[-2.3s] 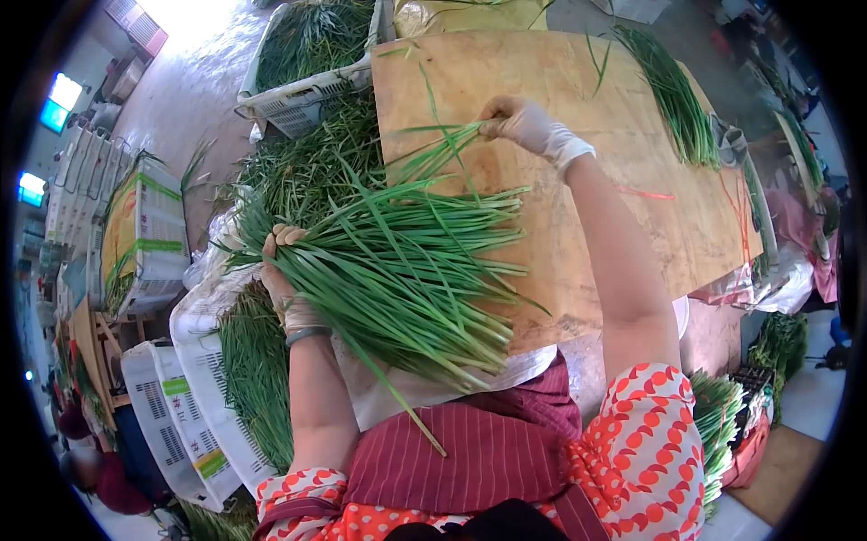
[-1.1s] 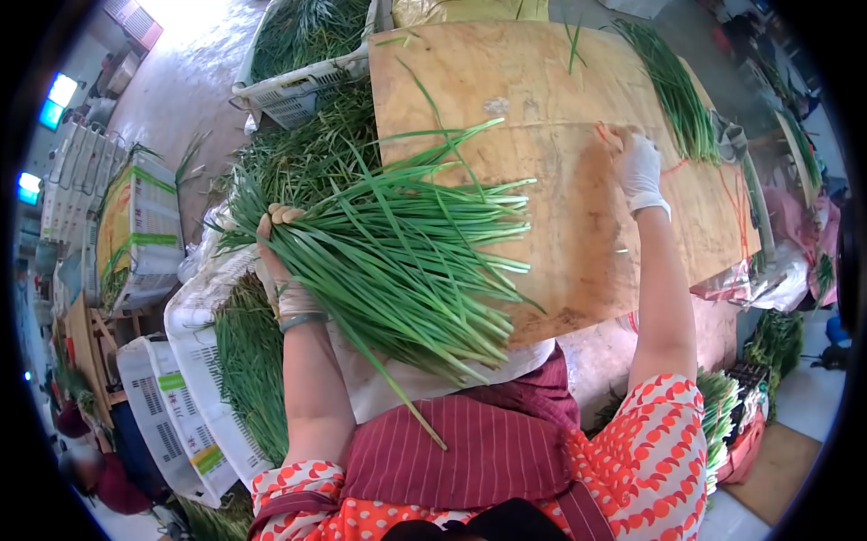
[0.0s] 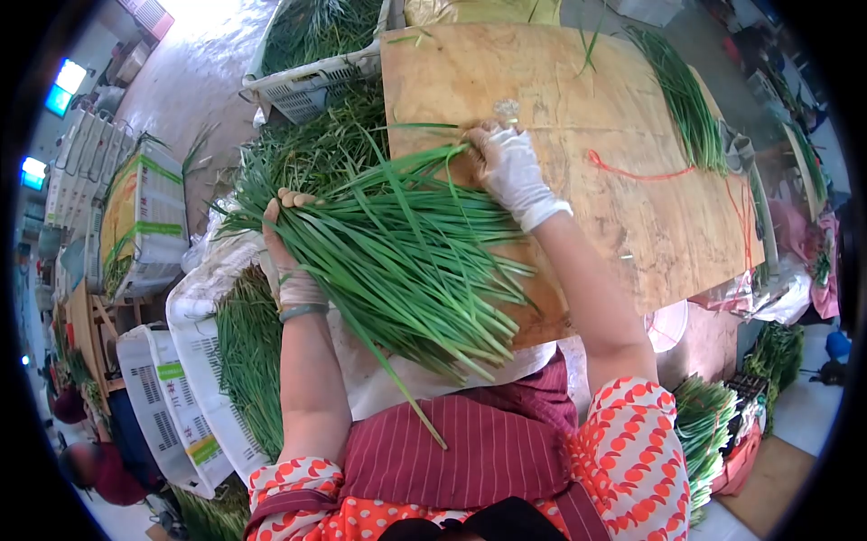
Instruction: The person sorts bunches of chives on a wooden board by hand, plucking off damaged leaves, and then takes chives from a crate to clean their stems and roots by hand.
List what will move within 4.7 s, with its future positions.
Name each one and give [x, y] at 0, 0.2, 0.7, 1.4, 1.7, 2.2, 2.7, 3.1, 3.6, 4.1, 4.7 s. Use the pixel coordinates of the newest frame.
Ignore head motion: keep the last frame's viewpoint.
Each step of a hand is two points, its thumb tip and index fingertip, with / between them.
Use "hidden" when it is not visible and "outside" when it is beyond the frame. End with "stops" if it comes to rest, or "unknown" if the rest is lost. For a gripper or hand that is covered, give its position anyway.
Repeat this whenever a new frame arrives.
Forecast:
large bunch of green chives: [386, 250] [387, 251] [460, 209] [486, 220] [491, 211] [514, 212] [510, 225] [487, 224] [468, 229] stops
left hand: [273, 205]/[281, 193] [273, 201]/[287, 190] [368, 83]/[394, 79] [430, 122]/[433, 125] [421, 165]/[424, 147] [446, 291]/[434, 252] [514, 266]/[443, 218] [473, 252]/[438, 218] [419, 264]/[416, 250] [421, 261]/[417, 251] [415, 258]/[424, 253]
right hand: [466, 159]/[459, 138] [478, 149]/[470, 137] [579, 251]/[579, 247] [558, 268]/[587, 217] [442, 312]/[422, 275] [480, 330]/[461, 310] [602, 241]/[595, 237] [564, 230]/[597, 199] [562, 239]/[582, 205] [605, 298]/[611, 269] [724, 345]/[725, 331]

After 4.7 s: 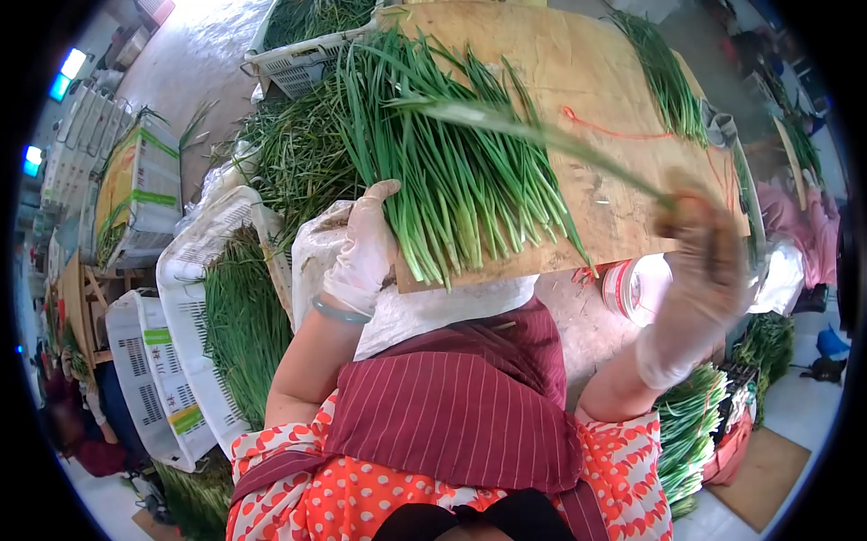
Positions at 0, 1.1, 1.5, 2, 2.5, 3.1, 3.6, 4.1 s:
large bunch of green chives: [447, 160] [422, 152] [421, 152] [406, 149] [410, 133] [438, 158] [439, 158] [441, 151]
left hand: [396, 184]/[404, 181] [391, 181]/[407, 178] [368, 178]/[396, 176] [399, 186]/[399, 179] stops
right hand: [688, 198]/[685, 184] [452, 144]/[460, 146] [376, 39]/[390, 42] [411, 75]/[418, 77] [321, 10]/[330, 8] [612, 236]/[618, 234] [675, 203]/[686, 165] unknown

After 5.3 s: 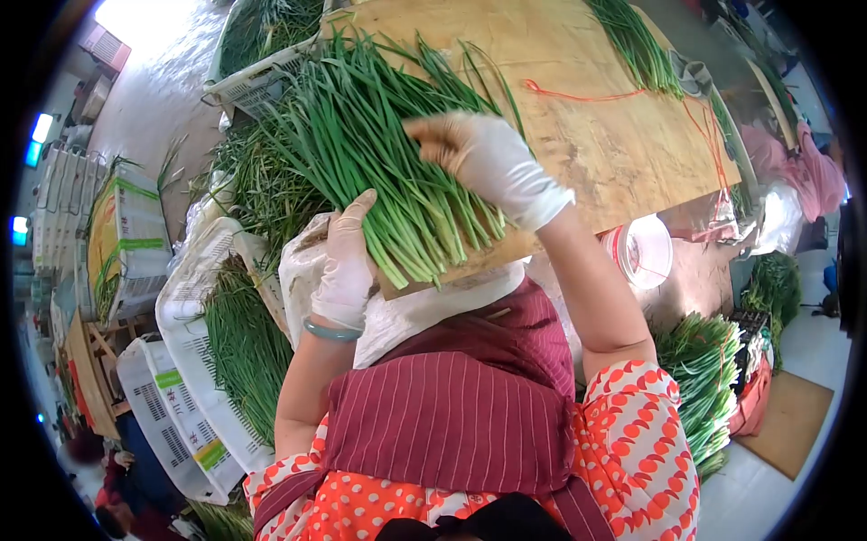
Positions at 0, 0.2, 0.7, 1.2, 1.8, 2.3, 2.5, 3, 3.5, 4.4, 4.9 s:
large bunch of green chives: [386, 156] [391, 150] [389, 147] [412, 158] [405, 157] [404, 157] [401, 158] [403, 163] [397, 161] stops
left hand: [373, 195]/[377, 185] [373, 187]/[374, 182] [381, 191]/[375, 179] [362, 182]/[376, 182] [366, 190]/[369, 186] [374, 192]/[374, 186] [370, 194]/[371, 189] [370, 197]/[373, 193] [368, 197]/[371, 193] [352, 205]/[368, 196] [368, 200]/[368, 187]
right hand: [423, 156]/[417, 122] [430, 189]/[433, 174] [482, 181]/[471, 169] [302, 43]/[318, 1] [497, 176]/[517, 125] [477, 220]/[484, 211] [481, 216]/[488, 211] [439, 20]/[441, 6] [436, 235]/[453, 230] [395, 258]/[396, 249] [426, 205]/[428, 204]

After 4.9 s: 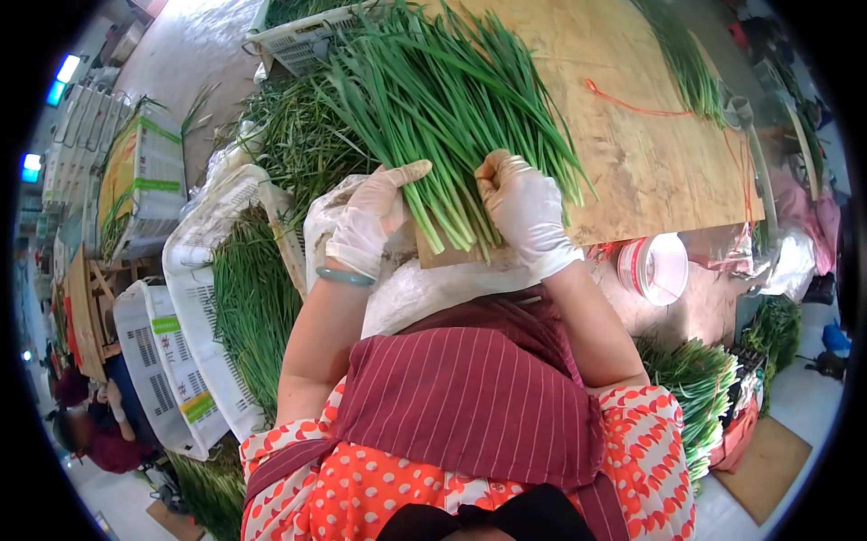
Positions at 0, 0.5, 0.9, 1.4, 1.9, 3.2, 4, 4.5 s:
large bunch of green chives: [454, 128] [456, 122] [456, 129] [457, 136] [412, 125] outside [464, 74] [479, 94]
left hand: [423, 163]/[424, 151] [410, 172]/[418, 160] [413, 170]/[415, 164] [418, 170]/[419, 165] [410, 144]/[416, 147] [504, 74]/[469, 14] [477, 89]/[473, 87] [463, 93]/[458, 96]
right hand: [484, 179]/[486, 177] [430, 208]/[445, 206] [459, 264]/[471, 253] [498, 56]/[505, 39] [422, 147]/[459, 134] [488, 80]/outside [468, 114]/[494, 91] [510, 109]/[549, 95]

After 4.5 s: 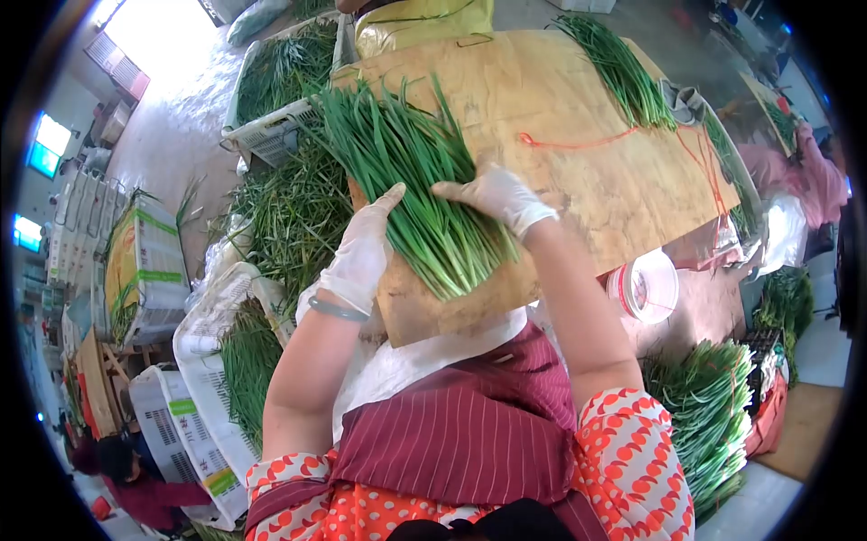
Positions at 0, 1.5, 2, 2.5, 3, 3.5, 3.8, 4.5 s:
large bunch of green chives: [413, 183] [388, 196] [391, 212] [394, 208] [392, 210] [387, 209] [392, 203] [395, 207]
left hand: [398, 186]/[398, 187] [386, 222]/[392, 212] [395, 233]/[390, 218] [379, 226]/[385, 220] [373, 234]/[386, 226] [377, 233]/[385, 228] [382, 226]/[390, 218] [395, 231]/[387, 219]
right hand: [439, 193]/[480, 164] [426, 284]/[423, 258] [456, 242]/[465, 219] [425, 276]/[425, 260] [426, 237]/[435, 227] [425, 224]/[432, 218] [415, 249]/[418, 239] [463, 329]/[464, 320]

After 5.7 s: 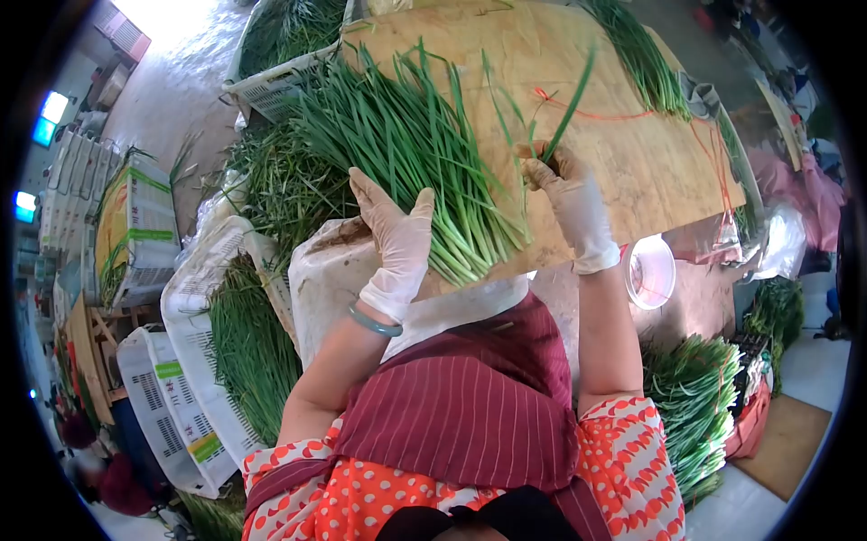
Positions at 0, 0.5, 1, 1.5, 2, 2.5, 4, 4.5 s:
large bunch of green chives: [413, 162] [400, 151] [400, 151] [398, 154] [400, 156] [386, 153] stops
few loose chive leaves: [553, 142] [521, 143] [613, 167] [516, 157] [513, 211] [568, 160] [589, 155] [412, 161]
left hand: [425, 191]/[350, 170] [458, 204]/[469, 176] [466, 201]/[486, 178] [453, 206]/[473, 176] [465, 205]/[485, 182] [457, 185]/[440, 138] [447, 218]/[444, 208] [442, 218]/[437, 208]
right hand: [527, 165]/[523, 153] [494, 164]/[478, 157] [598, 174]/[590, 164] [492, 173]/[477, 170] [493, 209]/[498, 203] [532, 165]/[532, 164] [567, 162]/[547, 158] [426, 171]/[439, 164]

